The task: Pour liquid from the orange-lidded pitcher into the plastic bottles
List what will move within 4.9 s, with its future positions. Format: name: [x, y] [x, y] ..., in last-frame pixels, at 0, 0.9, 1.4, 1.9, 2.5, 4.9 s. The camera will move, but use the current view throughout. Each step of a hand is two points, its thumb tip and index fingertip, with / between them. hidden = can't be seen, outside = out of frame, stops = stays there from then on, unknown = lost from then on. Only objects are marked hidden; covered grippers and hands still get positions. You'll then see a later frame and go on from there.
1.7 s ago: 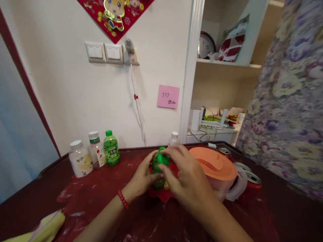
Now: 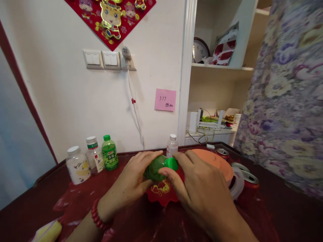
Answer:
green plastic bottle: [157, 169] [146, 146] [158, 145] stops
green plastic bottle: [110, 154] [110, 154] [110, 154] [110, 154] [113, 156] [136, 171]
green bottle cap: [172, 164] [145, 128] [156, 131] [161, 133] stops
green bottle cap: [106, 137] [106, 137] [106, 137] [106, 137] hidden [145, 169]
left hand: [157, 175]/[164, 153] [151, 148]/[143, 132] [160, 145]/[155, 135] unknown
right hand: [163, 168]/[171, 162] [239, 145]/[229, 137] [255, 142]/[244, 135] [252, 144]/[241, 138] [240, 150]/[231, 141] [149, 176]/[155, 172]

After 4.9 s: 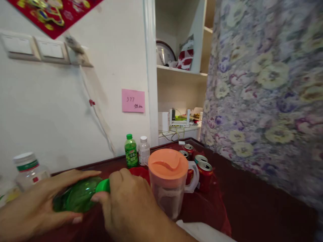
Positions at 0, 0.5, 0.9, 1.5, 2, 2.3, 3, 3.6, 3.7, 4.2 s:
green plastic bottle: [80, 196] [46, 212] [35, 223] [24, 225] hidden [29, 209] [106, 188] [116, 183] [118, 181] [127, 178]
green bottle cap: [103, 187] [104, 195] [102, 198] [106, 193] outside outside stops
left hand: [82, 207]/[96, 176] [77, 226]/[99, 184] [77, 230]/[97, 189] [77, 224]/[95, 185] [75, 176]/[80, 159] [106, 175]/[103, 163] [132, 188]/[127, 165] [132, 184]/[126, 163] [132, 183]/[126, 163] [133, 181]/[126, 162]
right hand: [95, 199]/[108, 190] [107, 203]/[96, 194] [103, 201]/[101, 200] [111, 196]/[101, 191] outside outside [150, 163]/[154, 163] [181, 141]/[179, 142] [184, 150]/[181, 149] [189, 164]/[190, 177]

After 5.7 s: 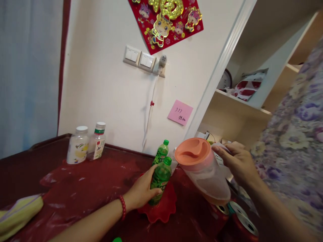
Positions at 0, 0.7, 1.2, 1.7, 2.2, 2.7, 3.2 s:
clear pitcher with orange lid: [203, 171] [197, 168] [197, 167] [197, 165] [197, 163] stops
right hand: [213, 146]/[222, 159] [202, 144]/[209, 150] unknown

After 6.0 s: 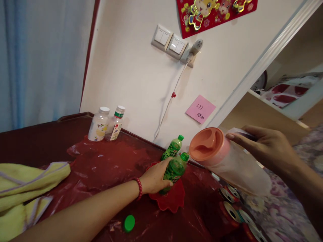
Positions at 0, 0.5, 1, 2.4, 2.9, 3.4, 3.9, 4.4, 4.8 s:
clear pitcher with orange lid: [228, 161] [227, 161] [226, 161] [227, 160] [226, 160] [219, 164] [227, 184] [228, 180] [230, 177]
right hand: [226, 134]/[234, 142] [225, 136]/[233, 143] [226, 136]/[235, 144] [224, 135]/[231, 142] [224, 136]/[229, 141] [225, 140]/[233, 149] [275, 174]/[268, 191] unknown

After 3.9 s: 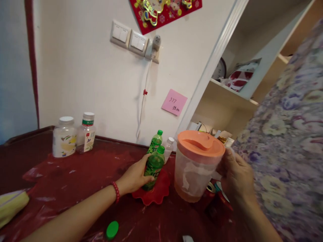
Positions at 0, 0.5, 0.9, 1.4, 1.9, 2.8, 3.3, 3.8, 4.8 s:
clear pitcher with orange lid: [196, 167] [196, 163] [197, 160] [197, 155] [193, 154] [192, 152] stops
left hand: [153, 178]/[155, 155] [154, 179]/[155, 159] [153, 179]/[154, 160] [153, 180]/[153, 162] [154, 182]/[152, 162] stops

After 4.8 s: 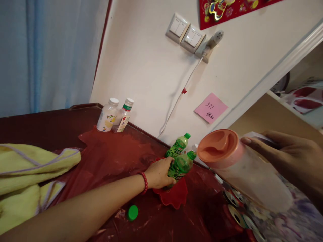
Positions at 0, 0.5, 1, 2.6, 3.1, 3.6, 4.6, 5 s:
green plastic bottle: [179, 169] [179, 169] hidden [180, 169] [180, 169] [180, 169] [183, 161] [183, 160]
green bottle cap: [133, 212] [133, 212] [133, 212] [133, 212] [136, 209] [153, 170] [198, 148] [198, 148]
clear pitcher with orange lid: [240, 168] [241, 168] [240, 167] [239, 208] [224, 215] [220, 211] stops
right hand: [244, 141]/[247, 144] [244, 141]/[247, 143] [243, 140]/[246, 143] [297, 218]/[283, 232] [272, 229]/[256, 234] unknown

